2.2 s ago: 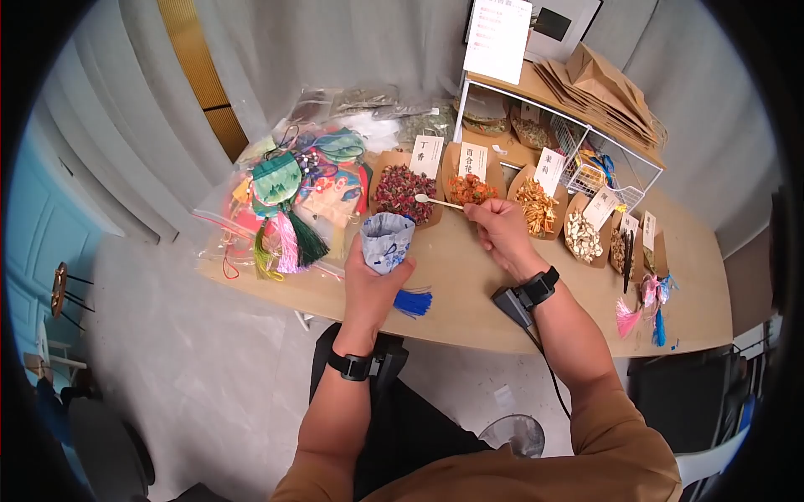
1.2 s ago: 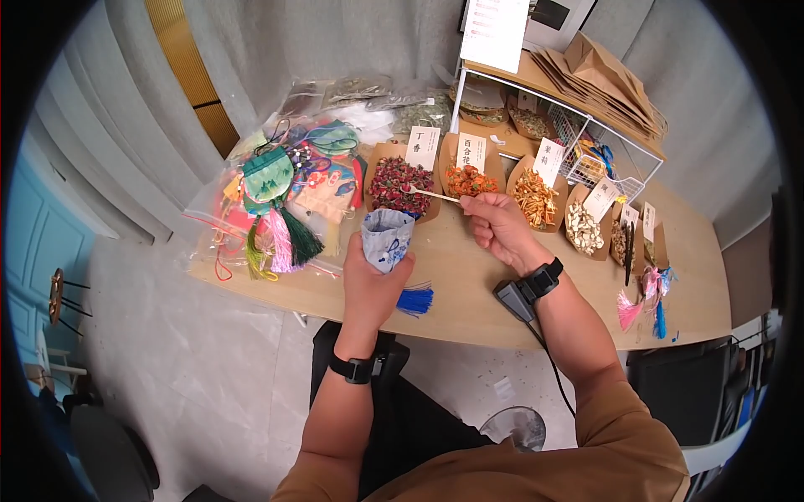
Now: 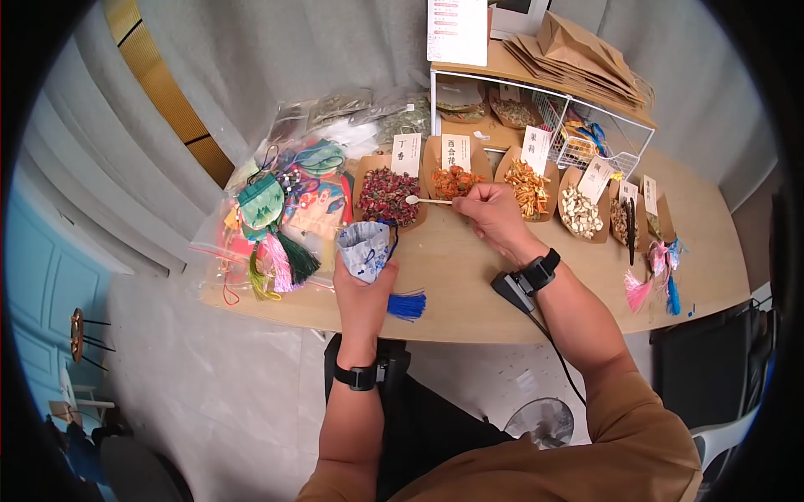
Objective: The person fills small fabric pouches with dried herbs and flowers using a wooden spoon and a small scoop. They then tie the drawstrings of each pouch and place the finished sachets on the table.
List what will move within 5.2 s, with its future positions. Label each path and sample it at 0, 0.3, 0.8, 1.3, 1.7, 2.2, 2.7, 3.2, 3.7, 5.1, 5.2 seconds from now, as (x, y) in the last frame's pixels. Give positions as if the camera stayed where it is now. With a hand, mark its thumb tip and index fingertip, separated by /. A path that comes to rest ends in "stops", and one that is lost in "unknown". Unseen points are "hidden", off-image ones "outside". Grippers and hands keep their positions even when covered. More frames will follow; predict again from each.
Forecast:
blue and white fabric pouch: (366, 250) (367, 250) (370, 251) (374, 251) (378, 253) (371, 250) (372, 249) (374, 247) (356, 246) (341, 225) (342, 225)
small wooden spoon: (436, 201) (436, 205) (429, 208) (426, 197) (414, 226) (425, 190) (430, 173) (465, 135) (429, 179) (423, 201) (424, 200)
left hand: (390, 259)/(372, 243) (393, 263)/(373, 240) (396, 262)/(377, 242) (399, 261)/(379, 244) (400, 263)/(379, 237) (396, 261)/(378, 244) (396, 260)/(378, 245) (396, 260)/(373, 247) (381, 257)/(367, 243) (371, 235)/(356, 224) (372, 235)/(357, 226)
right hand: (454, 200)/(470, 212) (452, 202)/(468, 214) (446, 211)/(464, 222) (450, 201)/(466, 211) (446, 226)/(458, 233) (451, 198)/(452, 206) (458, 185)/(458, 200) (489, 163)/(488, 181) (462, 182)/(477, 198) (449, 198)/(464, 215) (450, 198)/(460, 215)

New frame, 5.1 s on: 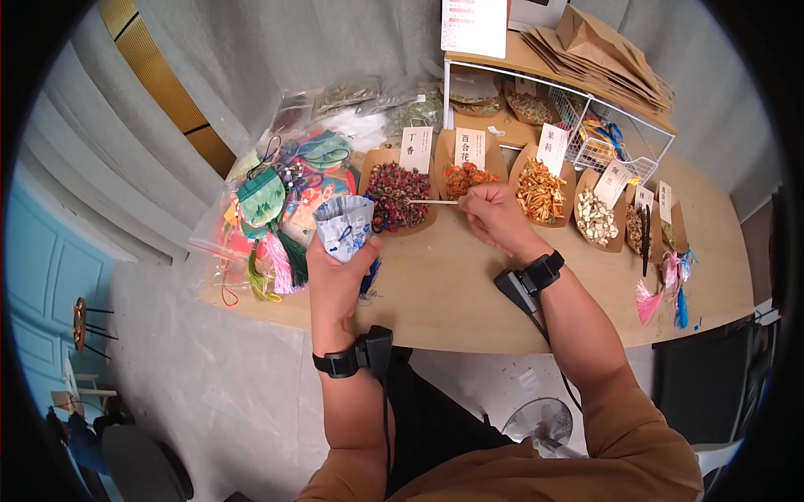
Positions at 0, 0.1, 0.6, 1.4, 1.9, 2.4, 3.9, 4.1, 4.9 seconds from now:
small wooden spoon: (433, 202) (434, 201) (439, 196) (444, 185) (441, 193) (436, 191) (419, 188) (426, 149) (438, 168)
right hand: (461, 200)/(477, 219) (462, 200)/(472, 218) (468, 195)/(472, 213) (477, 188)/(484, 206) (467, 198)/(478, 216) (465, 195)/(469, 211) (464, 193)/(458, 205) (464, 155)/(459, 167) (463, 158)/(474, 165)

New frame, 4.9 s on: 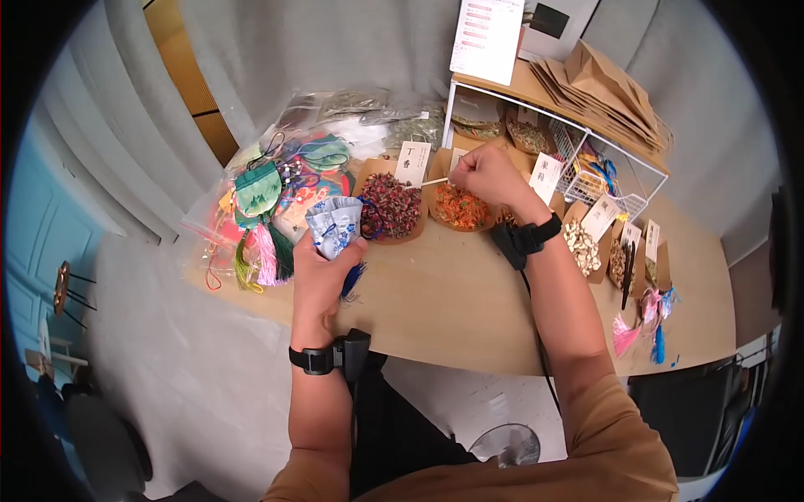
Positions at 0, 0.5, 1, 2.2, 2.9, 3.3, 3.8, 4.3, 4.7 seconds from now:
blue and white fabric pouch: (334, 226) (347, 233) (356, 235) (344, 232) (343, 232) (353, 235) (352, 236) (344, 232) (343, 232)
small wooden spoon: (431, 183) (431, 185) (434, 174) (424, 194) (420, 188) (406, 184) (393, 190) (430, 174) (428, 186)
left hand: (362, 240)/(351, 225) (374, 251)/(361, 230) (381, 255)/(369, 230) (372, 248)/(357, 228) (372, 249)/(357, 227) (378, 254)/(364, 229) (378, 254)/(364, 228) (374, 250)/(358, 227) (372, 249)/(359, 228)
right hand: (456, 176)/(466, 185) (460, 180)/(464, 189) (464, 172)/(469, 181) (456, 183)/(460, 192) (451, 182)/(461, 189) (446, 172)/(453, 183) (438, 185)/(434, 182) (460, 162)/(472, 174) (458, 177)/(466, 187)

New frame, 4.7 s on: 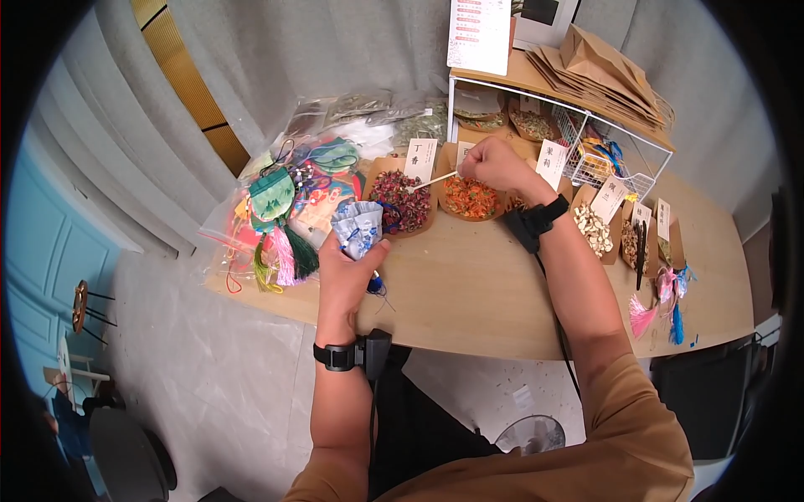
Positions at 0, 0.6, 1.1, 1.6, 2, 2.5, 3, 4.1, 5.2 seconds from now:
small wooden spoon: (436, 179) (436, 180) (438, 176) (410, 188) (434, 160) (440, 177) (434, 182) (434, 178) (414, 196)
right hand: (465, 169)/(473, 178) (462, 173)/(469, 180) (466, 169)/(476, 177) (447, 171)/(455, 181) (466, 153)/(472, 162) (468, 167)/(479, 174) (461, 177)/(469, 182) (461, 173)/(472, 178) (450, 178)/(447, 178)

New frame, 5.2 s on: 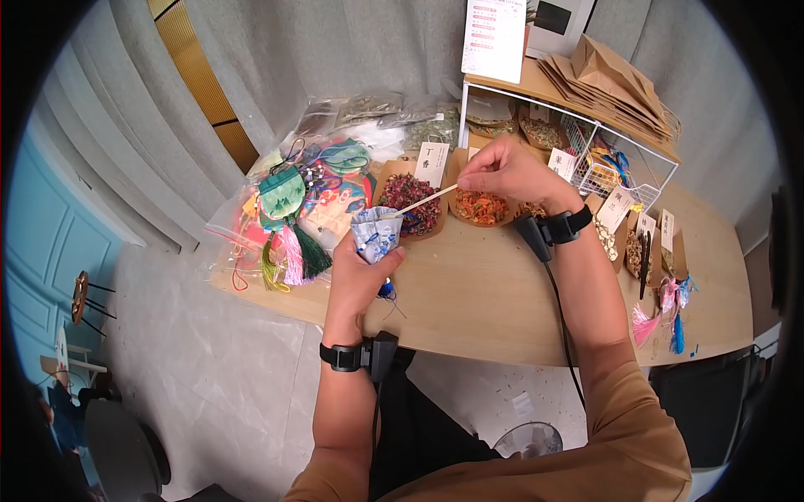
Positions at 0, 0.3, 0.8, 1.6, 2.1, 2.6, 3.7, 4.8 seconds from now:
small wooden spoon: (427, 200) (430, 191) (458, 175) (456, 189) (455, 185) (453, 183) (443, 189) (417, 185)
right hand: (463, 183)/(460, 183) (471, 176)/(468, 177) (489, 164)/(496, 170) (480, 177)/(493, 184) (480, 177)/(486, 184) (477, 176)/(489, 182) (470, 184)/(483, 186) (459, 171)/(459, 179)

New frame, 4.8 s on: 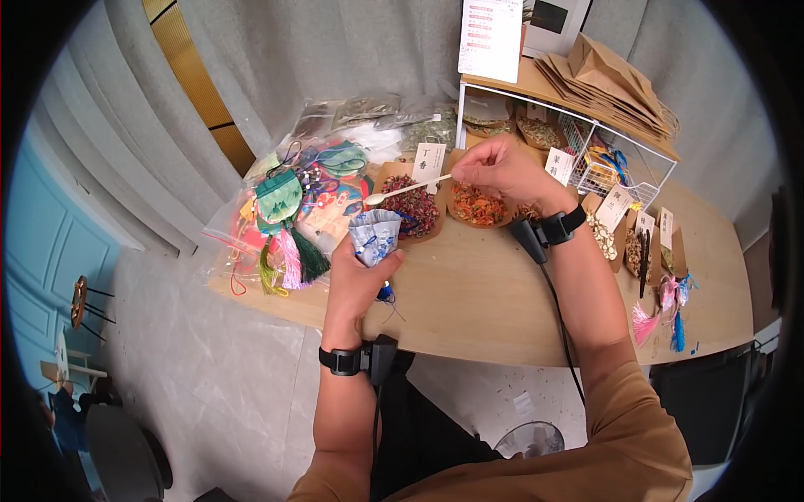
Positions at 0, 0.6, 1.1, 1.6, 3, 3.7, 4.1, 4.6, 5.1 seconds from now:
small wooden spoon: (415, 187) (456, 174) (452, 182) (446, 191) (415, 195) (450, 189) (447, 190) (453, 185) (452, 181)
right hand: (457, 172)/(457, 181) (479, 167)/(488, 170) (479, 170)/(485, 175) (467, 185)/(476, 190) (452, 179)/(460, 187) (469, 180)/(482, 182) (472, 183)/(481, 188) (476, 183)/(483, 187) (475, 179)/(490, 182)

